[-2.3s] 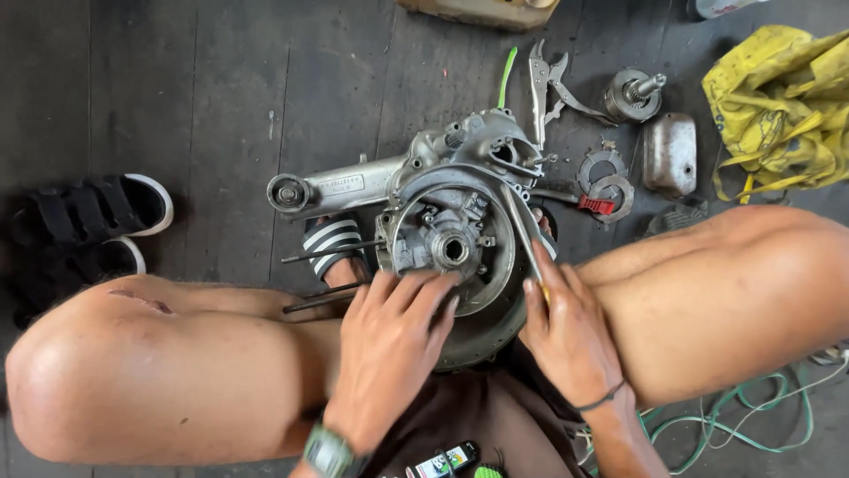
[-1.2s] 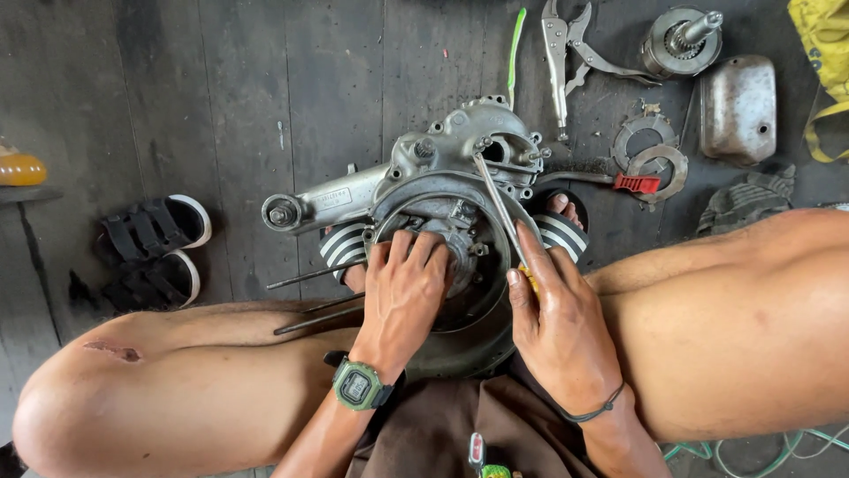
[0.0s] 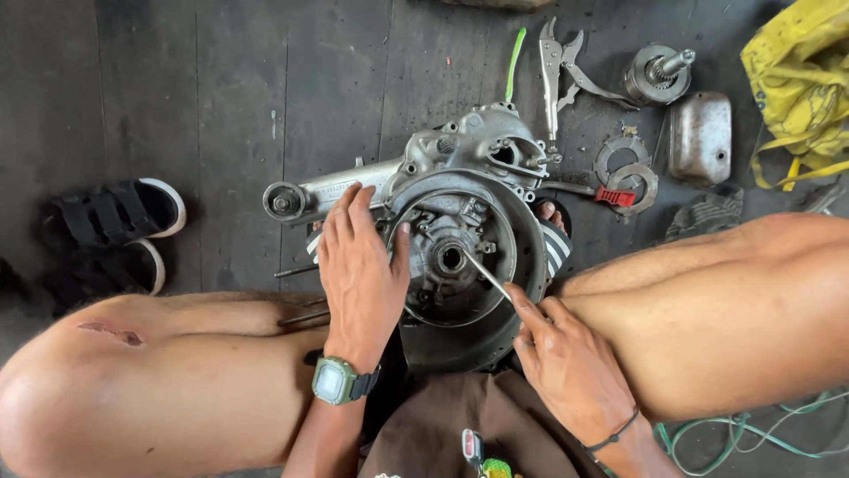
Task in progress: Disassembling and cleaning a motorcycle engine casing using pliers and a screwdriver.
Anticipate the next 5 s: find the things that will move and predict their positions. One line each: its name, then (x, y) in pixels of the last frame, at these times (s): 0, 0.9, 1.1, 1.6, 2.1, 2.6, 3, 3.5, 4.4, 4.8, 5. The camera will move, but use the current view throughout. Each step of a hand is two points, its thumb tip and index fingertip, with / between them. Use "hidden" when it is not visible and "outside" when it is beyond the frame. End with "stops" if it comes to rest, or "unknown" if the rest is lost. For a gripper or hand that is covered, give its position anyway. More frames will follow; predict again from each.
yellow-handled screwdriver: (499, 285) (499, 272) stops
silver motorcycle engine casing: (448, 228) (435, 222) (433, 223) (430, 225) (423, 229) (425, 229) (428, 227) (433, 225) (433, 230) (440, 228) (443, 226)
left hand: (402, 232)/(370, 191) (399, 237)/(374, 200) (396, 237)/(375, 202) (395, 237)/(375, 204) (393, 244)/(372, 210) (393, 241)/(372, 205) (392, 240)/(372, 206) (400, 240)/(378, 207) (405, 240)/(383, 206) stops
right hand: (526, 339)/(508, 284) (529, 313)/(503, 268) (528, 312)/(502, 267) (525, 310)/(504, 268) (527, 308)/(504, 268) (530, 316)/(506, 264) (532, 315)/(505, 263) (522, 296)/(506, 266) (525, 298)/(499, 264) (521, 294)/(501, 268) (514, 291)/(501, 274)

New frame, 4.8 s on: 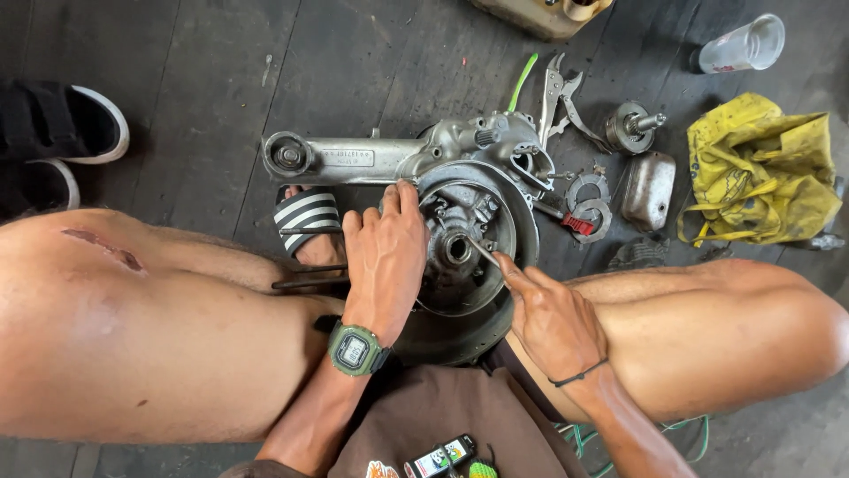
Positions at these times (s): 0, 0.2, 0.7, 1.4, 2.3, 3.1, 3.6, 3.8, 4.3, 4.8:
yellow-handled screwdriver: (497, 264) (498, 261) (502, 275) (481, 271) (486, 261) (497, 264) (511, 273) (511, 281) (508, 276) (509, 264)
left hand: (412, 221)/(400, 181) (412, 224)/(399, 181) (410, 219)/(401, 196) (419, 214)/(403, 188) (418, 209)/(403, 185) (420, 211)/(403, 188) (429, 212)/(403, 188) (446, 202)/(407, 164) (461, 171)/(441, 146) (457, 171)/(454, 156)
right hand: (519, 288)/(497, 263) (516, 284)/(498, 268) (523, 294)/(505, 277) (493, 289)/(483, 273) (498, 267)/(492, 266) (517, 239)/(526, 241) (548, 239)/(556, 230) (549, 257)/(553, 266) (541, 251)/(546, 270) (543, 238)/(557, 257)

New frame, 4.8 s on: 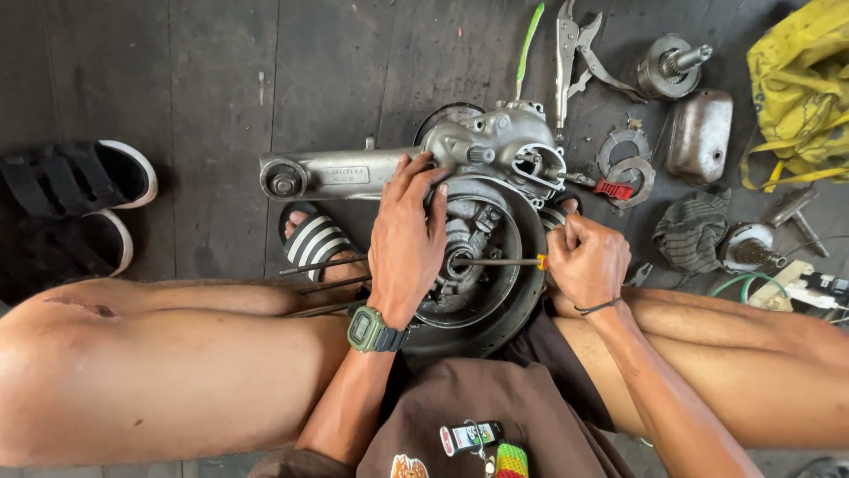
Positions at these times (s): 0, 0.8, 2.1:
yellow-handled screwdriver: (525, 262) (528, 256) (549, 263)
left hand: (443, 184)/(442, 163) (435, 195)/(439, 185) (434, 199)/(435, 178)
right hand: (562, 229)/(578, 251) (555, 231)/(576, 250) (591, 231)/(606, 260)

